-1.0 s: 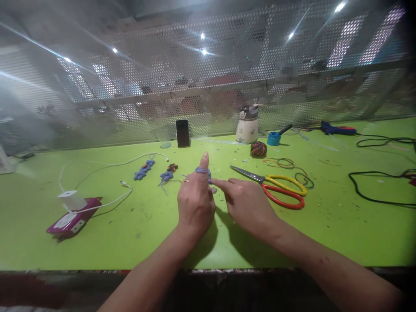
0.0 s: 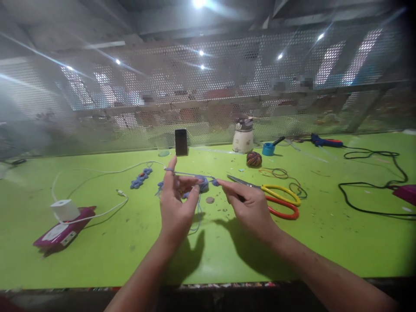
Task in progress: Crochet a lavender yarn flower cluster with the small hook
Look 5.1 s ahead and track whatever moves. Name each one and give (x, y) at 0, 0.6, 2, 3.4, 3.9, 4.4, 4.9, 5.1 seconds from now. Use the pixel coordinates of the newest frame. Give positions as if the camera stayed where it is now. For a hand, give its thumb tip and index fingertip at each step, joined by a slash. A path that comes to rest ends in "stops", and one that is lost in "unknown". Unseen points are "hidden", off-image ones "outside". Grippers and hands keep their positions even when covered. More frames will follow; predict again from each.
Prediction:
small lavender crochet flower piece: (215, 182) (208, 191) (213, 188) (207, 196) (212, 189) (211, 194) (213, 198) (212, 198)
left hand: (199, 185)/(177, 158) (194, 184)/(204, 189) (208, 191)/(197, 165) (210, 192)/(208, 177) (208, 196)/(206, 195) (206, 191)/(204, 174) (213, 200)/(201, 169) (213, 199)/(198, 168)
right hand: (225, 191)/(213, 182) (226, 199)/(210, 191) (217, 194)/(209, 186) (228, 202)/(209, 195) (223, 195)/(212, 185) (222, 200)/(208, 189) (220, 202)/(207, 192) (218, 201)/(209, 195)

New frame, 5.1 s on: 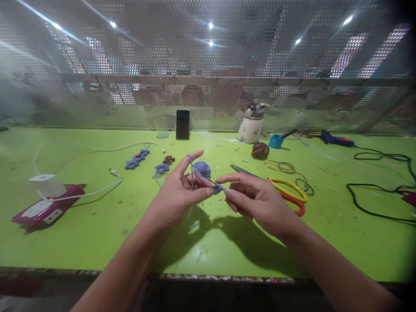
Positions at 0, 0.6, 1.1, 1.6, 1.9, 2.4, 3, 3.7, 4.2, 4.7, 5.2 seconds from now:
small green-handled crochet hook: (224, 190) (225, 191) (226, 189) (224, 189) (223, 195) (229, 186) (229, 188) (224, 193) (232, 194) (231, 187) (244, 190)
left hand: (220, 189)/(203, 153) (222, 195)/(212, 159) (220, 191)/(207, 156) (219, 190)/(204, 156) (216, 191)/(205, 159) (217, 187)/(209, 166) (215, 181)/(214, 162) (222, 194)/(194, 147) (222, 185)/(192, 142) (222, 186)/(183, 144) (220, 186)/(182, 140)
right hand: (225, 191)/(215, 184) (223, 192)/(217, 191) (226, 192)/(213, 185) (226, 194)/(214, 185) (226, 200)/(212, 193) (229, 189)/(217, 175) (233, 193)/(218, 182) (226, 196)/(211, 189) (224, 186)/(215, 177) (231, 190)/(222, 169) (240, 193)/(227, 187)

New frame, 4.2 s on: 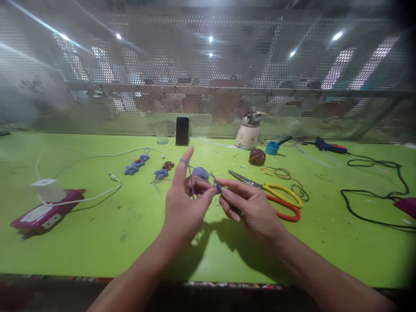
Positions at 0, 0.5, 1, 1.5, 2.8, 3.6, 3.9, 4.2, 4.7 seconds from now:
small green-handled crochet hook: (228, 198) (227, 193) (239, 195) (239, 196) (229, 187) (227, 189) (225, 190) (222, 191) (225, 193)
left hand: (218, 190)/(190, 149) (217, 191)/(182, 150) (216, 191)/(181, 147) (214, 191)/(183, 149) (217, 189)/(205, 161) (221, 192)/(207, 164) (218, 192)/(207, 168) (213, 195)/(204, 167) (216, 199)/(206, 169)
right hand: (220, 191)/(212, 182) (226, 195)/(218, 175) (235, 198)/(223, 192) (237, 198)/(224, 194) (229, 196)/(215, 181) (228, 195)/(212, 182) (227, 194)/(212, 183) (225, 197)/(209, 185) (225, 200)/(210, 186)

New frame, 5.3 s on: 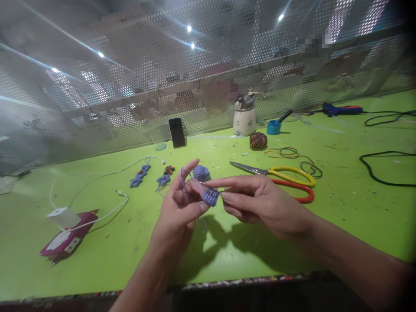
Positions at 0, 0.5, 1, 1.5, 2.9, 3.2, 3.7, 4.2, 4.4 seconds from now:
small lavender crochet flower piece: (211, 197) (212, 192) (214, 194) (216, 198) (209, 197) (205, 202) (206, 207) (213, 197) (214, 198)
small green-handled crochet hook: (221, 193) (223, 191) (222, 194) (225, 194) (236, 189) (232, 194) (230, 201) (227, 192) (228, 193)
left hand: (212, 204)/(197, 163) (204, 197)/(203, 168) (221, 193)/(208, 169) (221, 200)/(206, 166) (210, 197)/(202, 169) (206, 200)/(205, 177) (205, 205)/(210, 181) (215, 202)/(210, 175) (217, 203)/(205, 165)
right hand: (220, 198)/(201, 186) (223, 193)/(205, 185) (223, 194)/(205, 187) (220, 198)/(207, 194) (235, 193)/(218, 190) (236, 195)/(219, 197) (240, 203)/(223, 206) (231, 194)/(218, 194) (230, 197)/(215, 193)

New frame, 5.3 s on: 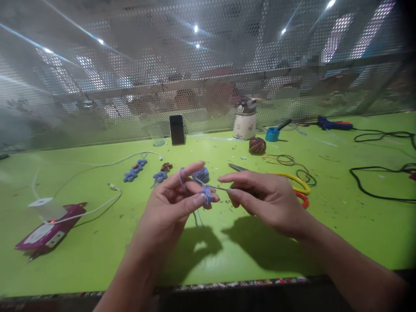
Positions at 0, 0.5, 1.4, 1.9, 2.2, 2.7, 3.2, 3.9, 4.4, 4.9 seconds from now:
small lavender crochet flower piece: (206, 195) (208, 196) (215, 200) (191, 190) (215, 206) (217, 195) (199, 188) (221, 200) (223, 196) (225, 196)
small green-handled crochet hook: (228, 190) (225, 190) (228, 198) (231, 195) (229, 180) (232, 184) (238, 186) (235, 188) (241, 185) (239, 183)
left hand: (211, 195)/(204, 166) (212, 197)/(215, 182) (216, 202)/(215, 171) (194, 193)/(189, 189) (218, 206)/(217, 173) (227, 202)/(210, 165) (205, 183)/(202, 165) (223, 187)/(220, 180) (222, 201)/(216, 179) (221, 201)/(216, 175)
right hand: (230, 194)/(218, 183) (227, 195)/(217, 194) (223, 193)/(210, 184) (230, 198)/(217, 196) (229, 184)/(221, 181) (226, 181)/(218, 178) (231, 193)/(230, 191) (224, 200)/(229, 197) (226, 195)/(233, 192) (224, 189)/(231, 190)

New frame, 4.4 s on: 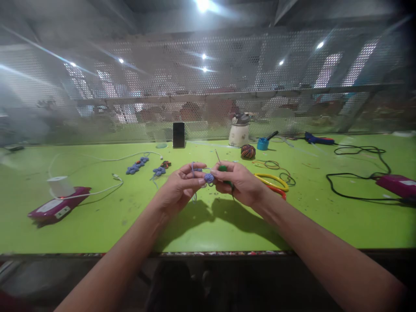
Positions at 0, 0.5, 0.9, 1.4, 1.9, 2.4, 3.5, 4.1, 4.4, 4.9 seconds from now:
left hand: (208, 181)/(205, 166) (206, 181)/(205, 164) (206, 177)/(202, 165) (201, 176)/(202, 167) (197, 176)/(199, 166) (204, 177)/(203, 167) (204, 181)/(203, 169) (208, 182)/(204, 194) (210, 185)/(206, 194) (203, 173)/(205, 196)

